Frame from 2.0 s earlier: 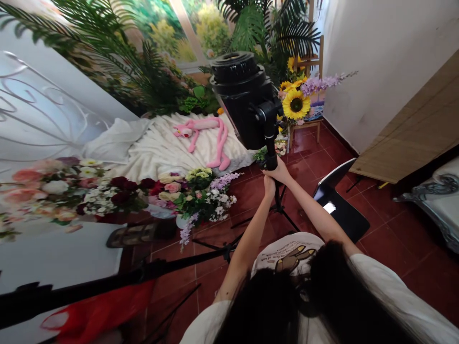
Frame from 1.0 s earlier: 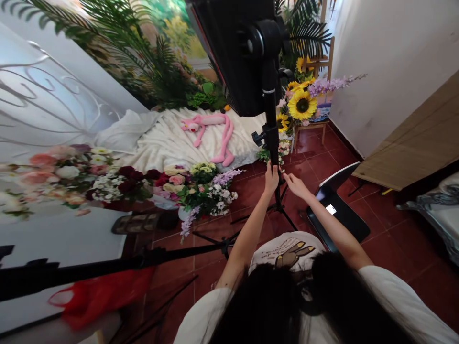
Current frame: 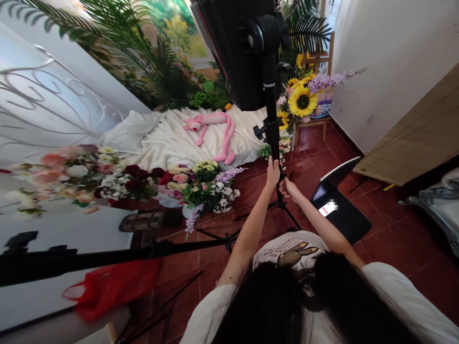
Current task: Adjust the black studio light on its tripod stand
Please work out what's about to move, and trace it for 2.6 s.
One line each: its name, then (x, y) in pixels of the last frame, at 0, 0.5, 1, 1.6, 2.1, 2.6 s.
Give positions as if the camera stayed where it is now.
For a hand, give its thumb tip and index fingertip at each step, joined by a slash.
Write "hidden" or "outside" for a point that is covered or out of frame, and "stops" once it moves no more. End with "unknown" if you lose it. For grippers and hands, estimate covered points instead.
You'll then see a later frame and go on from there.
black studio light on tripod stand: (257, 71) (257, 71) (255, 71) (257, 73) (259, 76) (256, 173)
left hand: (276, 158)/(279, 162) (276, 158)/(279, 161) (276, 159)/(279, 162) (276, 160)/(279, 162) (276, 159)/(280, 162) (269, 181)/(270, 178)
right hand: (282, 173)/(282, 184) (284, 172)/(283, 183) (282, 171)/(283, 182) (284, 169)/(282, 185) (284, 169)/(282, 185) (267, 193)/(267, 197)

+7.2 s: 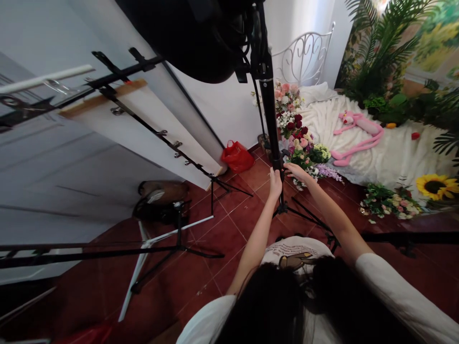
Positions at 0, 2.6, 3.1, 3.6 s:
black studio light on tripod stand: (417, 238) outside outside outside
tall black light stand with round reflector: (270, 113) (305, 155) stops
left hand: (276, 168)/(280, 168) (430, 232)/(426, 238) (427, 232)/(418, 239) (428, 232)/(417, 239)
right hand: (283, 165)/(283, 168) (399, 255)/(403, 255) (407, 252)/(406, 265) (401, 247)/(405, 260)

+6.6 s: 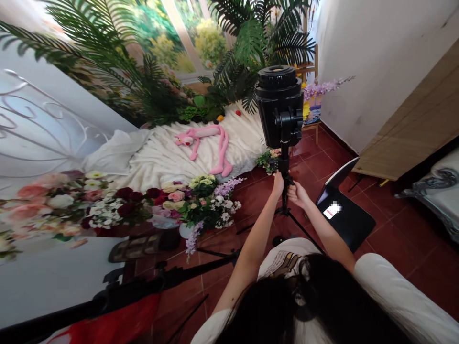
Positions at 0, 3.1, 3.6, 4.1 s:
black studio light on tripod stand: (282, 117) (271, 188) stops
tall black light stand with round reflector: (104, 303) outside outside outside
left hand: (280, 165)/(287, 170) (142, 286)/(150, 272) (157, 273)/(137, 279) (142, 285)/(142, 278)
right hand: (292, 178)/(294, 189) (138, 273)/(149, 269) (95, 328)/(112, 300) unknown

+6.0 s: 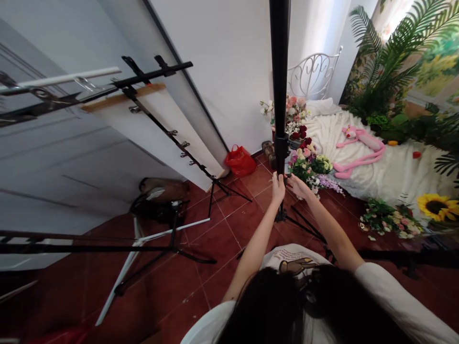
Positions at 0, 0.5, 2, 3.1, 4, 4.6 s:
black studio light on tripod stand: (423, 256) (423, 256) outside outside outside outside
tall black light stand with round reflector: (280, 113) (280, 116) (321, 172) stops
left hand: (280, 174)/(284, 176) (280, 174)/(284, 175) (424, 253)/(418, 258) (418, 252)/(416, 254) (417, 256)/(412, 256) (421, 257)/(410, 259)
right hand: (290, 173)/(282, 179) (286, 168)/(289, 180) (408, 273)/(404, 281) (429, 260)/outside outside (421, 264)/(439, 276)

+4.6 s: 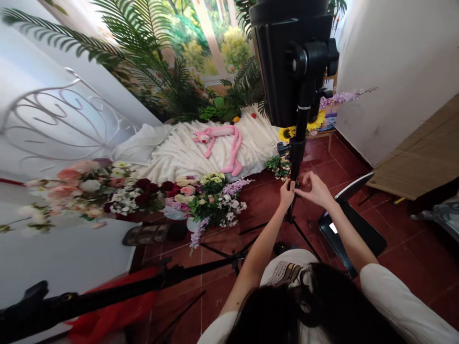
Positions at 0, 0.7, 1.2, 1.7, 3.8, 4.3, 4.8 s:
black studio light on tripod stand: (298, 81) (297, 82) (298, 80) (298, 80) (290, 186) stops
left hand: (294, 180)/(296, 183) (294, 180)/(296, 184) (294, 180)/(295, 184) (295, 180)/(296, 184) (135, 292)/(157, 272) stops
right hand: (294, 189)/(303, 183) (300, 190)/(304, 202) stops

